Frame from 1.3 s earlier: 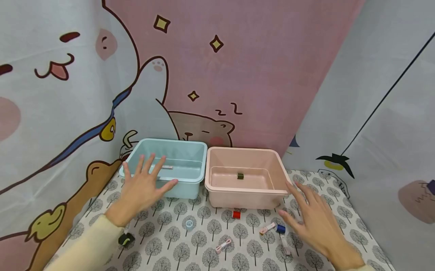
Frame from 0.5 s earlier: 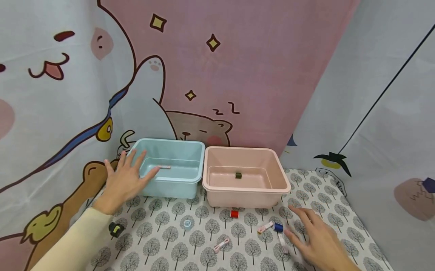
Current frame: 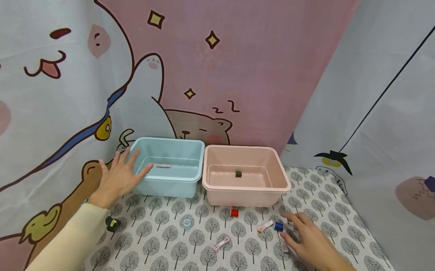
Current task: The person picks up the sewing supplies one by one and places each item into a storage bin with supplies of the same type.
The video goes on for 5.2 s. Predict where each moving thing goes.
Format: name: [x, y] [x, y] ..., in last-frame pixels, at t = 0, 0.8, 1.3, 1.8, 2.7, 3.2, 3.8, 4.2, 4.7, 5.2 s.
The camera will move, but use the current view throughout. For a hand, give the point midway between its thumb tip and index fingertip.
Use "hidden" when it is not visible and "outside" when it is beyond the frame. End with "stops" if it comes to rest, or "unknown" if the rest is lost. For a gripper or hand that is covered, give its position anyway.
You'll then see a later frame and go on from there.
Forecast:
blue thread spool: [279, 227] [279, 227] [278, 225] [283, 221] [281, 179] [268, 162] [260, 152] [254, 150] [254, 148] [255, 174]
right hand: [283, 226] [278, 225] [278, 226] [284, 221] [283, 181] [270, 163] [263, 153] [256, 151] [256, 149] [262, 149]

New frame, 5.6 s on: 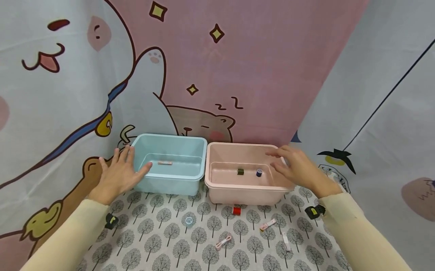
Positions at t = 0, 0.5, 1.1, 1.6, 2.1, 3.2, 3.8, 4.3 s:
pale pink folded measuring tape: [286, 242] [286, 242] [286, 242] [286, 242] [286, 242] [279, 235] [271, 216] [261, 201]
right hand: [274, 159] [281, 179] [288, 203] [286, 224] [285, 236] [278, 236] [273, 218] [264, 202]

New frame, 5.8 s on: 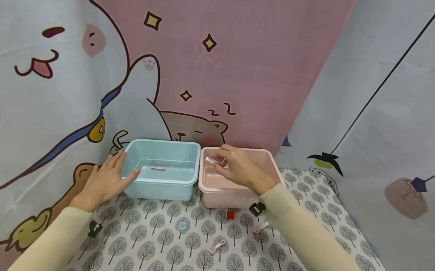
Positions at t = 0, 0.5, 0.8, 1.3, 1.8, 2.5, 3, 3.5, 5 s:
pale pink folded measuring tape: [213, 161] [199, 153] [192, 150] [184, 147] [177, 144] [177, 170] stops
right hand: [217, 162] [202, 154] [196, 152] [187, 147] [181, 145] [185, 154] [191, 163] [203, 173] [246, 208]

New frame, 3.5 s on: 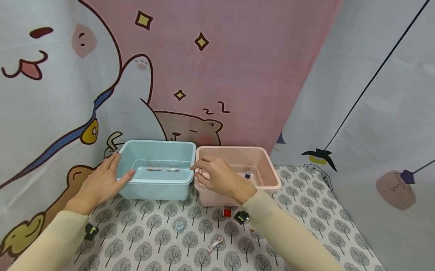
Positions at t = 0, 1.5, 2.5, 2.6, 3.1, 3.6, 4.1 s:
right hand: [198, 172] [242, 206] [257, 217] [257, 218] [256, 224] [259, 226] [259, 226]

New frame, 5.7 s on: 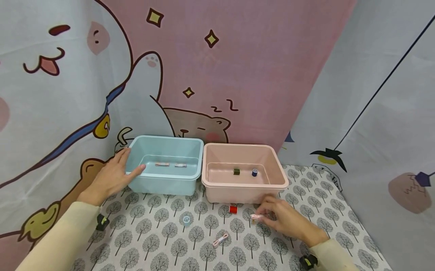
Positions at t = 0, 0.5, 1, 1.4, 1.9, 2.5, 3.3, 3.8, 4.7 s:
pink folded measuring tape with gold tip: [258, 217] [256, 213] [251, 207] [246, 201] [237, 192] [219, 175] [193, 155] [183, 146] [185, 169]
right hand: [262, 220] [260, 215] [254, 210] [250, 205] [240, 195] [222, 178] [195, 156] [185, 147] [185, 144]

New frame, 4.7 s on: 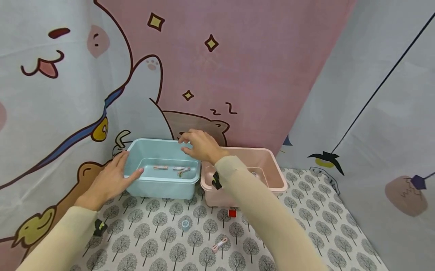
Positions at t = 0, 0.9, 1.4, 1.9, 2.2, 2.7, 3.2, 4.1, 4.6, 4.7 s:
right hand: [184, 147] [195, 164] [208, 183] [215, 210] [217, 221] [220, 239] [222, 245] [221, 247] stops

